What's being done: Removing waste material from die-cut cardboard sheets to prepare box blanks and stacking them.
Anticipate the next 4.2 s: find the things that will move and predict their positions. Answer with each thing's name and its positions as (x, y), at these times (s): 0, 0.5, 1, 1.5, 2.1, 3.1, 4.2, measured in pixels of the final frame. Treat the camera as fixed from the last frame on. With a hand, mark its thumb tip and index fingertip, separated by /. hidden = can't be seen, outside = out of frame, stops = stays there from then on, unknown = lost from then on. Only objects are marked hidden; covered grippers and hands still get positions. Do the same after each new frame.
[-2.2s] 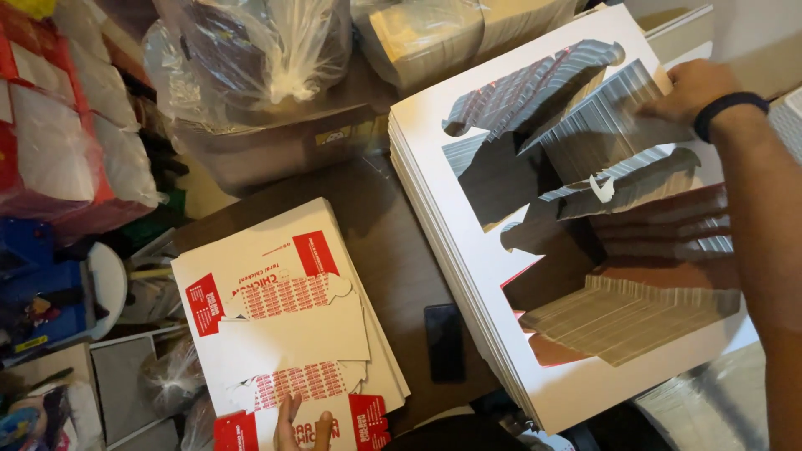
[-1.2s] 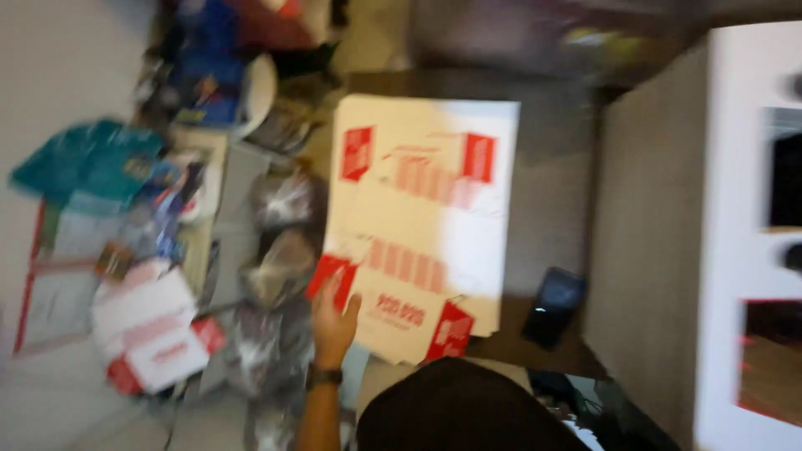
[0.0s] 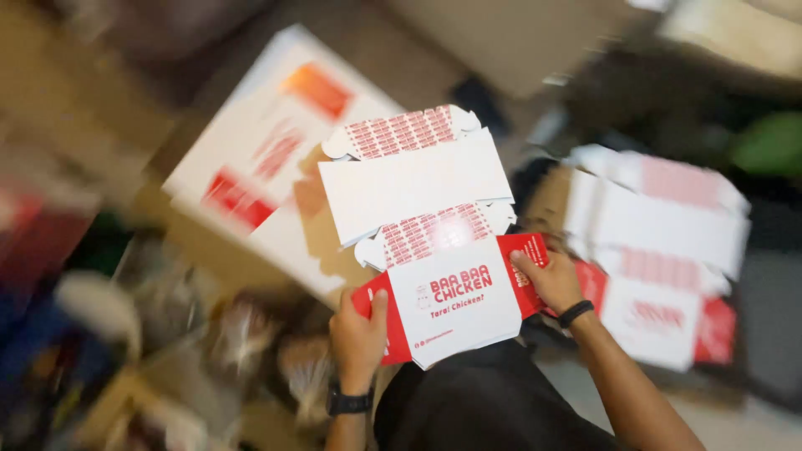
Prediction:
bunch of red and white box blanks: (432, 232) (694, 252) (632, 245) stops
bunch of printed die-cut cardboard sheets: (288, 157) (288, 157) (327, 177) (330, 166) (337, 164) (335, 155) (422, 193)
left hand: (379, 293)/(363, 296) (607, 297)/(570, 279) (361, 320)/(339, 306) (364, 310)/(347, 304) (354, 311)/(353, 313) (339, 297)/(322, 302) outside
right hand: (513, 254)/(516, 269) (760, 316)/(785, 333) (483, 204)/(495, 182) (451, 174)/(459, 153) (453, 175)/(466, 152) (446, 173)/(461, 148) (488, 53)/(481, 31)

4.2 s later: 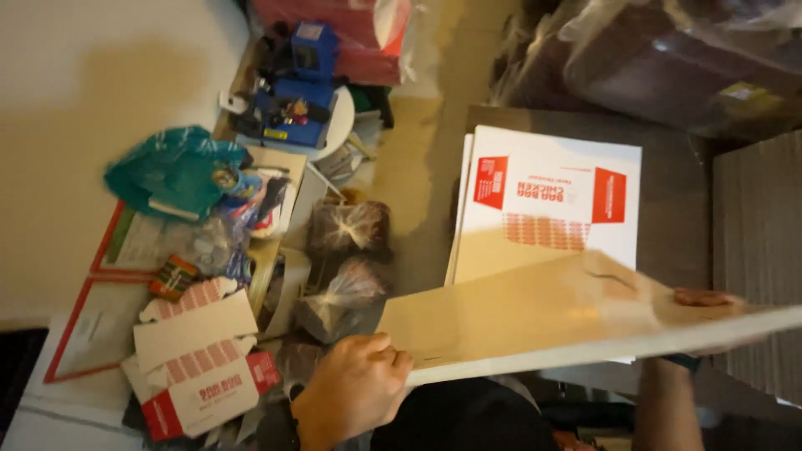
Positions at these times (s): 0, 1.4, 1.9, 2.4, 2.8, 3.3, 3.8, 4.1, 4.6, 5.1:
bunch of printed die-cut cardboard sheets: (564, 319) (534, 255) (516, 253) (514, 244) (528, 249) (532, 258) (535, 267) (555, 284) stops
left hand: (398, 378)/(391, 375) (438, 299)/(421, 301) (451, 312)/(429, 313) (449, 314)/(435, 315) (455, 329)/(439, 318) (451, 331)/(438, 324) (489, 369)/(535, 337) (515, 392)/(560, 339) (524, 383)/(564, 331) (522, 380)/(565, 332)

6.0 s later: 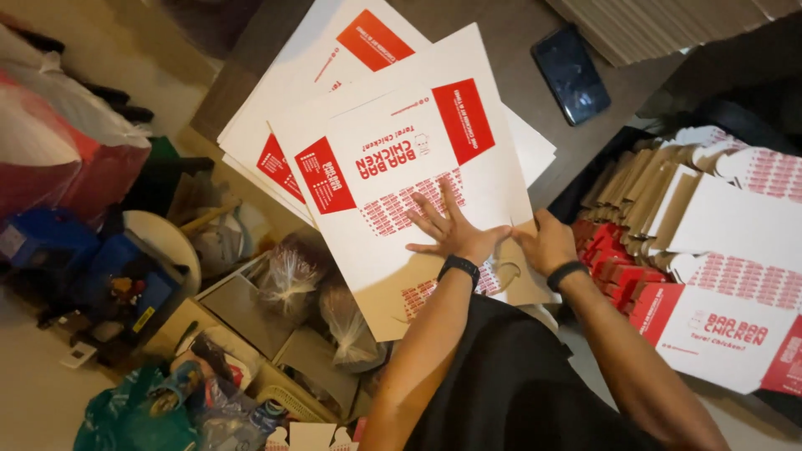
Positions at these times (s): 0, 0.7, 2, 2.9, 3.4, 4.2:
left hand: (510, 231)/(439, 183) (510, 227)/(442, 180) (492, 238)/(452, 187) (367, 270)/(355, 272) (363, 274)/(355, 276) (413, 304)/(399, 305)
right hand: (512, 233)/(530, 225) (515, 233)/(529, 222) (517, 254)/(536, 251) (370, 292)/(389, 297) (376, 281)/(389, 282) (392, 335)/(420, 322)

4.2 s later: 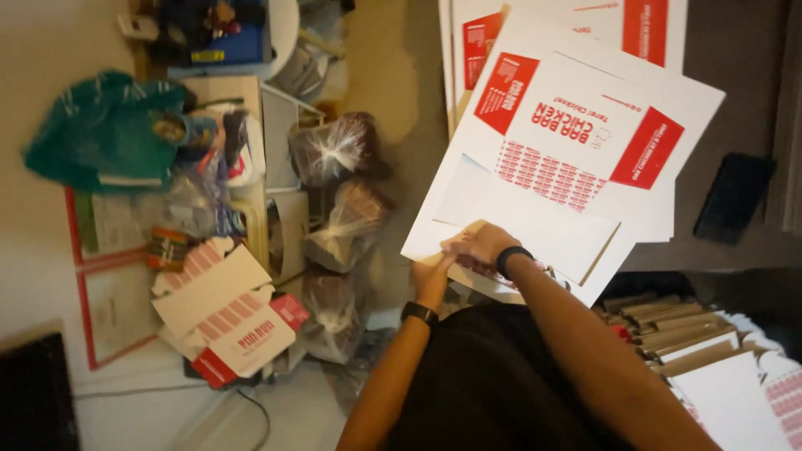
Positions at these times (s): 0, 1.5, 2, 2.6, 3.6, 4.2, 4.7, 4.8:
bunch of printed die-cut cardboard sheets: (555, 169) (557, 170) (555, 173) (545, 178) (512, 161) (606, 237) (594, 181) (579, 171)
left hand: (462, 247)/(441, 240) (458, 251)/(440, 241) (456, 250)/(433, 253) (451, 250)/(442, 244) (449, 246)/(431, 232) (451, 339)/(451, 280) (462, 225)/(461, 225) (455, 210)/(447, 216)
right hand: (442, 250)/(465, 262) (438, 247)/(463, 251) (448, 246)/(465, 257) (506, 317)/(518, 288) (512, 249)/(515, 242) (749, 205)/(727, 224) (735, 96)/(715, 99) (643, 106)/(641, 98)

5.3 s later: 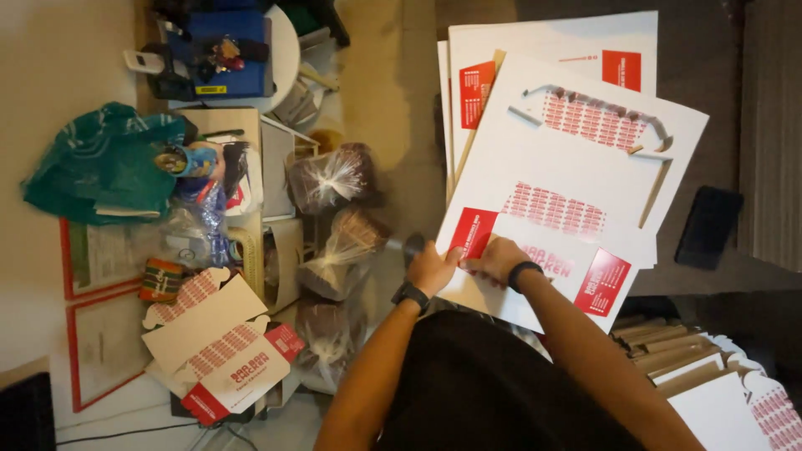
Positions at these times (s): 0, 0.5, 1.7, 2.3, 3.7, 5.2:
bunch of printed die-cut cardboard sheets: (564, 194) (574, 190) (535, 208) (523, 208) (553, 209) (536, 218)
left hand: (462, 251)/(438, 252) (462, 253)/(444, 260) (537, 293)/(554, 265) (531, 303)/(577, 256) (576, 278)/(595, 208) (601, 258)/(605, 190)
right hand: (467, 269)/(476, 275) (471, 267)/(479, 263) (563, 332)/(536, 338) (567, 332)/(542, 350) (630, 255)/(627, 289) (584, 272)/(590, 283)

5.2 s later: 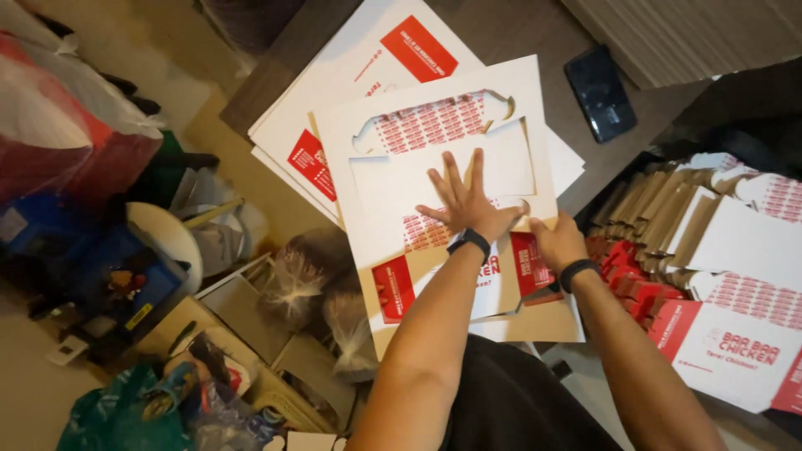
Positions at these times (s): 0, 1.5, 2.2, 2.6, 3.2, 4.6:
bunch of printed die-cut cardboard sheets: (449, 210) (462, 215) (453, 207) (452, 200) (458, 197) (459, 195)
left hand: (522, 209)/(477, 151) (388, 240)/(370, 251) (376, 224)/(354, 225) (371, 224)/(357, 226) (380, 230)/(360, 233) (421, 269)/(400, 274)
right hand: (526, 217)/(541, 215) (374, 220)/(397, 242) (384, 241)/(406, 258) (386, 243)/(407, 256) (396, 239)/(408, 251) (424, 262)/(429, 265)

